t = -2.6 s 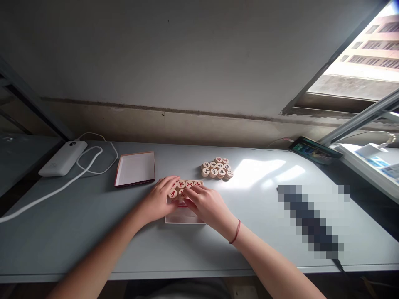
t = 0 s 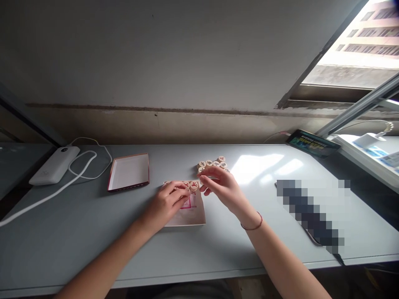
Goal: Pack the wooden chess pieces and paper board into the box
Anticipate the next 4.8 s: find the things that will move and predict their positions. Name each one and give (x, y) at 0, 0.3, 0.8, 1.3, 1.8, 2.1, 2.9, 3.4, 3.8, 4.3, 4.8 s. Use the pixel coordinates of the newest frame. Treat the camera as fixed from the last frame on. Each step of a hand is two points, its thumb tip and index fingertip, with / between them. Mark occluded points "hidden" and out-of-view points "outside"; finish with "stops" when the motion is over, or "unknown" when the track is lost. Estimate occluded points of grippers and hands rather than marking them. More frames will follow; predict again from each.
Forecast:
round wooden piece, red character: (221, 159) (221, 159) (221, 159) (221, 159) (220, 159) (201, 168) (204, 183) (198, 191) (196, 193) stops
left hand: (186, 196)/(191, 196) (184, 197)/(186, 198) (180, 198)/(183, 189) (179, 198)/(186, 184) (190, 198)/(194, 180) (199, 185)/(202, 166) (194, 196)/(193, 200) (196, 196)/(193, 198) (194, 202)/(193, 190) (184, 199)/(188, 183) (189, 204)/(189, 177)
right hand: (199, 177)/(200, 177) (196, 190)/(191, 187) (189, 198)/(187, 198) (198, 180)/(200, 181) (217, 158)/(220, 159) (200, 167)/(201, 165) (203, 189)/(198, 184) (202, 195)/(200, 193) (200, 197)/(198, 195) (197, 198)/(197, 199) (198, 164)/(199, 161)

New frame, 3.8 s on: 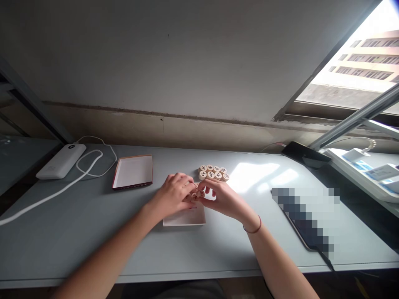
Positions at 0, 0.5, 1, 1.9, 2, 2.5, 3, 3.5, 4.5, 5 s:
round wooden piece, black character: (203, 168) (203, 168) (203, 167) (169, 197) (169, 204) stops
round wooden piece, black character: (210, 168) (210, 168) (210, 168) (210, 168) (210, 168) (210, 168) (210, 168) (209, 169) (194, 188) (185, 204)
left hand: (195, 204)/(195, 192) (185, 200)/(190, 185) (191, 205)/(191, 179) (174, 199)/(173, 199) (172, 207)/(170, 208) (167, 190)/(170, 193) (169, 191)/(173, 192) (171, 191)/(175, 191) (178, 209)/(180, 209) (178, 208)/(176, 207)
right hand: (202, 198)/(200, 196) (198, 199)/(198, 200) (200, 167)/(201, 165) (197, 176)/(197, 175) (196, 178)/(196, 177) (180, 208)/(173, 207) (176, 208)/(175, 210) (206, 168)/(208, 167) (193, 190)/(194, 186) (184, 209)/(182, 208)

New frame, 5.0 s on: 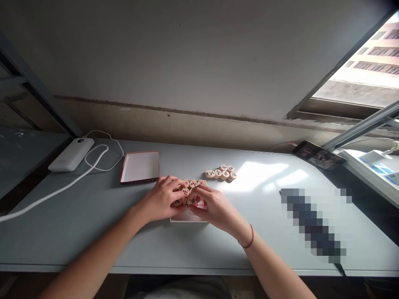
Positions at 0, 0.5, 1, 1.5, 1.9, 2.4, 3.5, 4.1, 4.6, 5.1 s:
white box base with paper board: (189, 208) (189, 208) (189, 208) (189, 208) (189, 208) (189, 208) (193, 202) (192, 202) (195, 203) (195, 199)
round wooden piece, black character: (223, 167) (223, 167) (222, 168) (224, 165) (200, 183) hidden (194, 198) stops
round wooden piece, black character: (230, 169) (230, 169) (230, 169) (230, 169) (230, 169) (230, 169) (230, 169) (230, 167) (232, 163) (206, 180)
left hand: (185, 204)/(183, 204) (183, 207)/(192, 190) (179, 206)/(192, 185) (189, 205)/(192, 179) (201, 189)/(205, 181) (191, 205)/(192, 205) (189, 204)/(196, 182) (191, 205)/(195, 182) (200, 187)/(205, 180) (202, 190)/(209, 180)
right hand: (191, 205)/(189, 204) (187, 207)/(188, 206) (218, 165)/(220, 167) (219, 164)/(220, 159) (201, 182)/(199, 172) (212, 189)/(207, 184) (205, 187)/(204, 182) (229, 166)/(229, 166) (229, 164)/(228, 164) (209, 184)/(208, 181)

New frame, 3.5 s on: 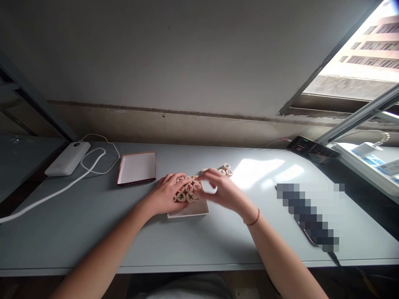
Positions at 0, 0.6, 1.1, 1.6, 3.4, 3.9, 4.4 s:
round wooden piece, black character: (226, 166) (226, 165) (227, 161) (201, 179) (199, 195) (199, 195) hidden
left hand: (186, 203)/(192, 181) (188, 203)/(191, 181) (196, 185)/(200, 178) (198, 188)/(204, 178) unknown
right hand: (201, 186)/(199, 181) (225, 164)/(225, 164) (224, 162)/(224, 162) (203, 181)/(203, 180) (210, 179)/(199, 173) (204, 178)/(199, 175) (202, 179)/(202, 179)

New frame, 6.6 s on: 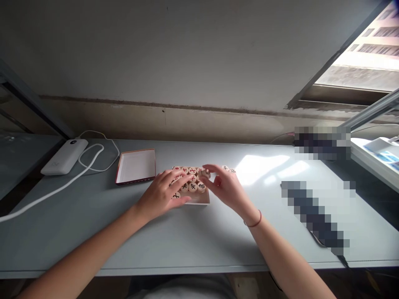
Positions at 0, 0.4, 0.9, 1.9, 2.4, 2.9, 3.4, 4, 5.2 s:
white box base with paper board: (191, 188) (189, 185) (188, 185) (191, 179) stops
round wooden piece, black character: (205, 174) (189, 195) (187, 196) hidden hidden hidden hidden hidden hidden
round wooden piece, black character: (226, 169) (226, 169) (226, 169) (220, 170) (218, 176) (201, 183) (197, 186) (193, 188) hidden
round wooden piece, black character: (233, 172) (233, 172) (233, 172) (233, 172) (233, 172) (233, 172) (233, 172) (233, 172) (206, 187)
left hand: (188, 197)/(193, 181) (180, 207)/(183, 191) (183, 204)/(184, 192) (201, 186)/(205, 175) (204, 174)/(205, 169) (202, 183)/(201, 178) (198, 187)/(202, 191) (188, 178)/(193, 177) (198, 196)/(200, 185)
right hand: (202, 177)/(202, 171) (187, 201)/(186, 195) (185, 204)/(186, 200) (217, 173)/(216, 171) (213, 178)/(210, 172) (200, 190)/(193, 179) (209, 180)/(205, 177) (196, 193)/(197, 191) (204, 194)/(204, 186)

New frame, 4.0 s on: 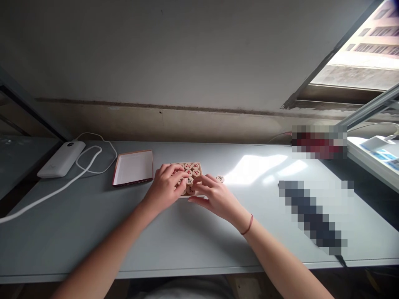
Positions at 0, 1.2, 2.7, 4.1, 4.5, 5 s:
printed chess box lid: (133, 168) (133, 168) (186, 169) (185, 174) stops
round wooden piece, black character: (219, 179) (204, 188) (198, 185) hidden hidden hidden
left hand: (185, 179)/(190, 178) (196, 197)/(197, 186) (167, 163)/(168, 166) (163, 167)/(161, 172) stops
right hand: (193, 194)/(194, 192) (202, 195)/(201, 187) (205, 165)/(198, 162) (204, 163)/(206, 171) stops

